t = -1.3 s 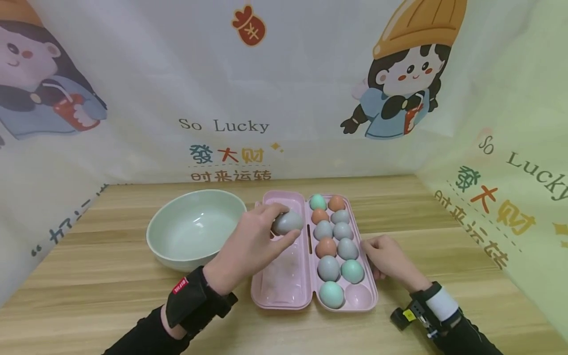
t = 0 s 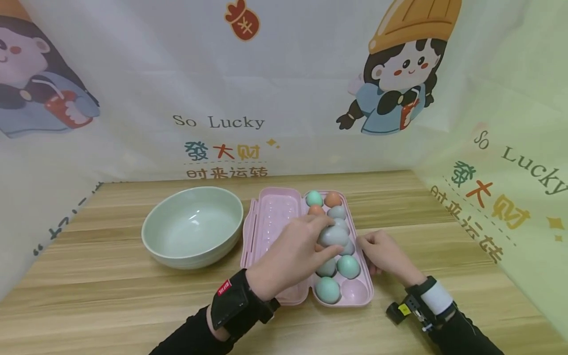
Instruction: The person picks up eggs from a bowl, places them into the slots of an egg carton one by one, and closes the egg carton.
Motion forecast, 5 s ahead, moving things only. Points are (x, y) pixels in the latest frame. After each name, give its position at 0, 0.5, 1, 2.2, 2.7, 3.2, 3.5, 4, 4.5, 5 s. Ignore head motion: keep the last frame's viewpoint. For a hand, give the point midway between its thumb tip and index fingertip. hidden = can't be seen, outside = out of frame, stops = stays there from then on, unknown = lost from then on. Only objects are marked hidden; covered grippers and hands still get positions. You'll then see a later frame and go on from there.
grey egg: (334, 238) (351, 264) (360, 293) (354, 290) stops
pink plastic egg carton: (308, 248) (308, 248) (308, 248) (308, 248) (307, 246) (307, 245) (312, 243) (320, 241) (331, 240) (335, 238)
left hand: (328, 234) (341, 258) (346, 274) (255, 228) (249, 235) (253, 225) (260, 222) (284, 216) (304, 211) (323, 224)
right hand: (347, 245) (348, 244) (348, 244) (347, 245) (347, 245) (347, 244) (346, 235) (347, 230) (347, 230) (351, 223)

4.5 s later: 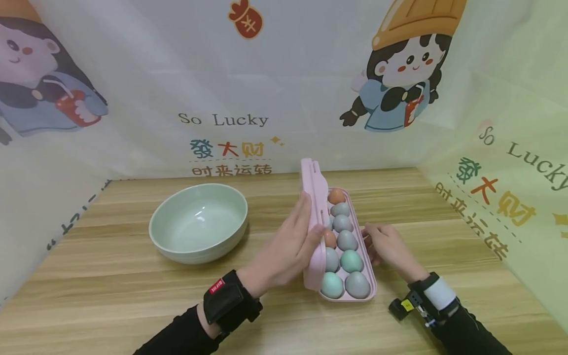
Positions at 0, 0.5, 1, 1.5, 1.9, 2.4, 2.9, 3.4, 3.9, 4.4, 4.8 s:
left hand: (307, 207) (326, 220) (336, 229) (338, 232) (337, 229) (336, 231) (334, 230) (334, 230) (333, 225) (331, 220) unknown
right hand: (350, 227) (354, 220) (360, 212) (356, 215) (351, 221) (347, 224) (341, 226) (342, 228) (341, 221) stops

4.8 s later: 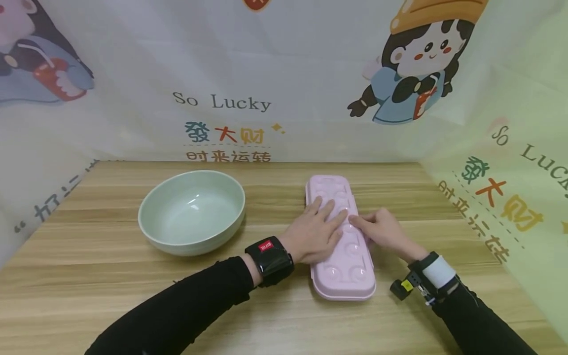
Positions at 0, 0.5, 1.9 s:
right hand: (339, 219) (336, 207) (341, 228)

